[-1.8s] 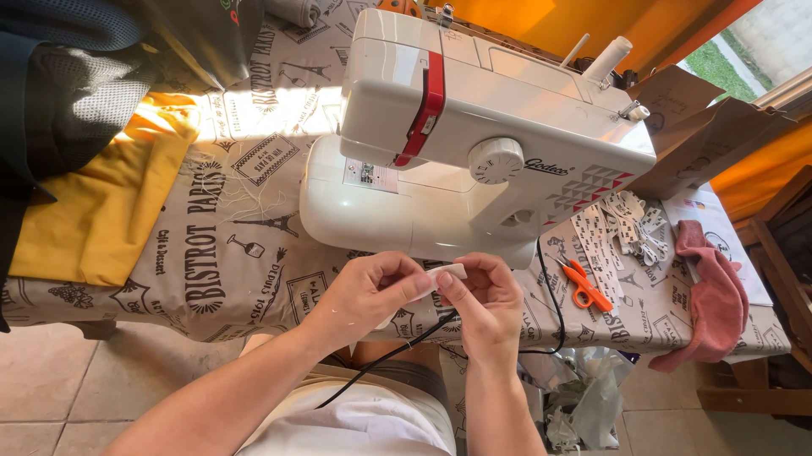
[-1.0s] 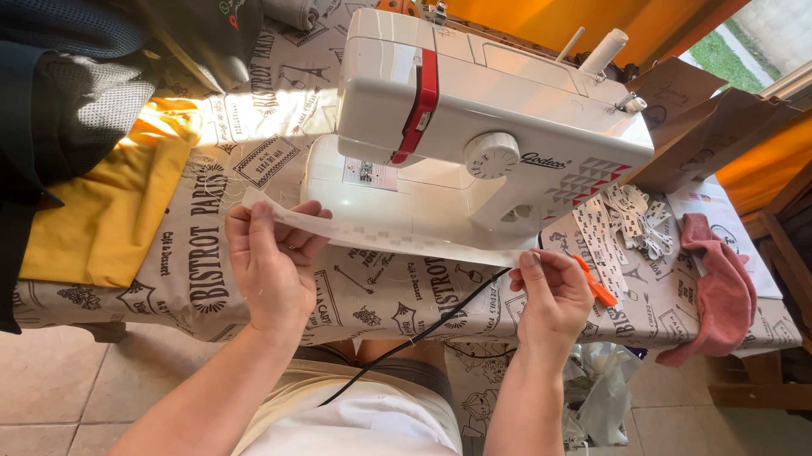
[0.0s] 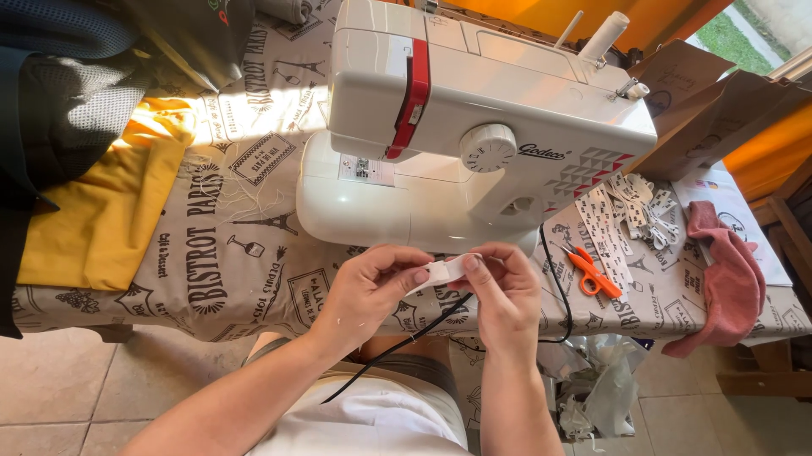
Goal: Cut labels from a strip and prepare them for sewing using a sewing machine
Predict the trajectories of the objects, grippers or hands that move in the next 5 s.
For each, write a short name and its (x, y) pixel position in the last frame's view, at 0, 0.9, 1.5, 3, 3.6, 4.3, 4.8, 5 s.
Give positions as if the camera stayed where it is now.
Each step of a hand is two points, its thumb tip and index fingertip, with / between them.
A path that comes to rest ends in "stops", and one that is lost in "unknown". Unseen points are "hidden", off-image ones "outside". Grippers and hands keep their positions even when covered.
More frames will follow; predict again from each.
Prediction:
white printed label strip: (440, 272) (443, 274) (447, 275) (438, 324) (433, 333) (442, 323) stops
left hand: (427, 272)/(429, 259) (431, 318)/(439, 310) (430, 312)/(437, 308) (427, 317)/(429, 318) (419, 316)/(428, 309) (420, 316)/(431, 308) (428, 316)/(434, 307) (417, 318)/(431, 303)
right hand: (475, 260)/(476, 254) (450, 292)/(451, 289) (462, 294)/(461, 289) (482, 320)/(478, 321) (443, 306)/(443, 306) (480, 301)/(478, 302) (462, 302)/(463, 299) (481, 297)/(481, 298)

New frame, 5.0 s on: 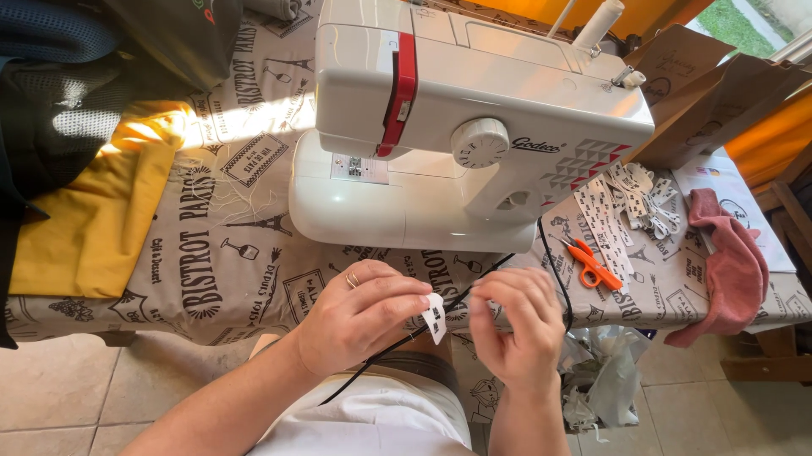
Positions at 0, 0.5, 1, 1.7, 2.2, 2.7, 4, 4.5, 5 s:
white printed label strip: (435, 318) (435, 285) (425, 286) (430, 276) (431, 275) (433, 274) (425, 273) (390, 278) (379, 257)
left hand: (413, 317)/(426, 301) (421, 280)/(432, 274) (419, 284)/(428, 280) (418, 278)/(426, 267) (417, 278)/(424, 261) (422, 272)/(431, 276) (420, 275)/(427, 281) (370, 241)/(386, 272) (331, 256)/(330, 258)
right hand: (477, 294)/(478, 295) (457, 282)/(451, 279) (435, 282)/(430, 278) (452, 273)/(472, 272) (455, 269)/(475, 273) (436, 273)/(478, 268) (431, 277)/(465, 252) (437, 270)/(472, 252) (437, 254)/(474, 244)

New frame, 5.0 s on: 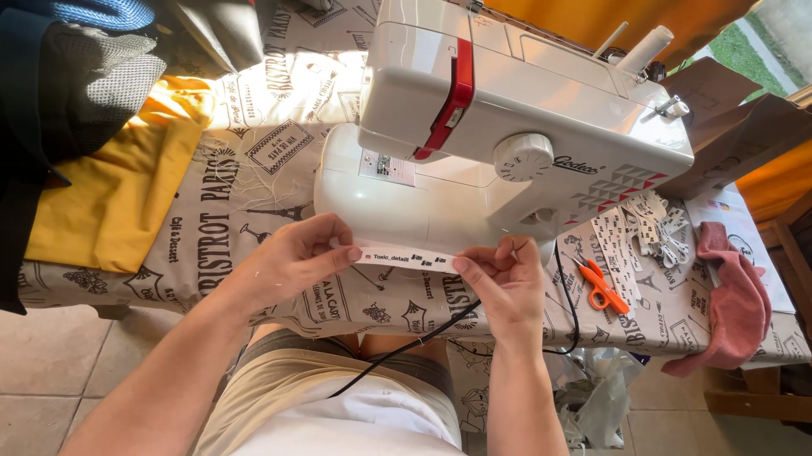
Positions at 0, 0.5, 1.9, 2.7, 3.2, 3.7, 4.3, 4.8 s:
white printed label strip: (403, 258) (361, 208) (346, 161) (344, 156) stops
left hand: (357, 252)/(354, 255) (314, 199)/(311, 192) (384, 191)/(384, 171) stops
right hand: (460, 261)/(498, 255) (418, 212)/(450, 215) (421, 173)/(421, 200) (424, 144)/(422, 138) (733, 191)/(716, 173) (694, 182)/(685, 156) (677, 180)/(666, 155) (661, 195)/(663, 170)

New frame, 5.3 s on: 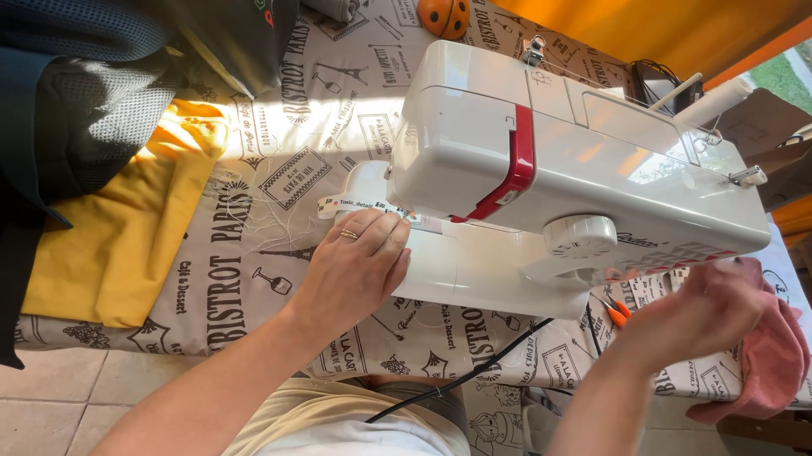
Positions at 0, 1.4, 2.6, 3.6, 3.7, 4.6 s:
white printed label strip: (364, 205) (362, 208) (364, 201) (354, 192) (356, 191) (343, 199)
right hand: (717, 271)/(704, 301) (558, 285)/(562, 280) (427, 243)/(422, 219) (561, 290)/(562, 281) (560, 291)/(560, 281) (476, 213)/(470, 207)

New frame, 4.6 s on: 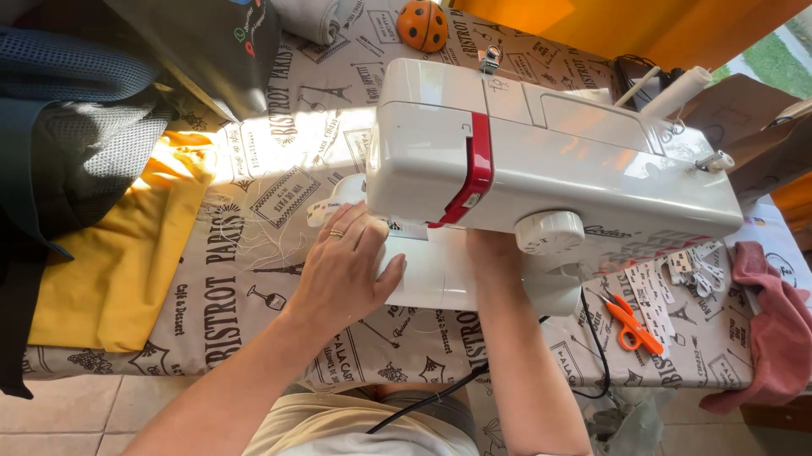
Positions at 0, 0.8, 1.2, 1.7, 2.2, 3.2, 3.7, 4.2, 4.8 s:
white printed label strip: (325, 212) (331, 191) (335, 180) (313, 232) (303, 280) (345, 348) (363, 337) (370, 346) (366, 350)
orange thread snips: (631, 324) (628, 317) (624, 323) (455, 327) (344, 274) (414, 321) (413, 356) (385, 347) (377, 347)
left hand: (402, 254)/(383, 233) (364, 206)/(356, 204) (333, 183)/(333, 187) (305, 235)/(309, 236) (316, 265)/(313, 265) (356, 328)/(358, 322) (351, 317)/(352, 318) (353, 329)/(359, 326) (354, 330)/(356, 332)
right hand: (456, 215)/(450, 209) (616, 332)/(625, 316) (618, 324)/(628, 313) (438, 335)/(450, 297) (346, 281)/(357, 251) (377, 322)/(377, 312) (376, 352)/(382, 335) (386, 345)/(376, 334) (378, 350)/(373, 348)

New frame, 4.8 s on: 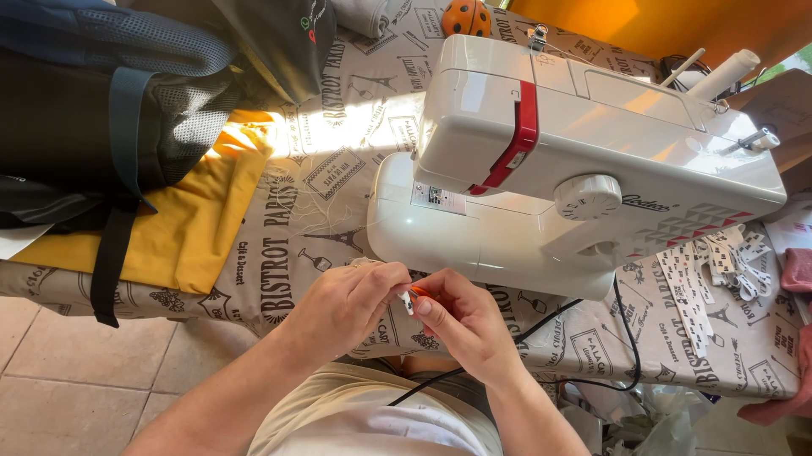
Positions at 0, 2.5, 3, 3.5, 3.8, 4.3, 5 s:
orange thread snips: (417, 295) (749, 310) (744, 334) stops
white printed label strip: hidden (687, 262) (681, 264) (716, 263) (792, 308) (685, 356) (604, 326)
right hand: (418, 301)/(411, 303) (733, 312)/(759, 293) (690, 345)/(706, 345) (771, 317)/(766, 307) outside outside outside

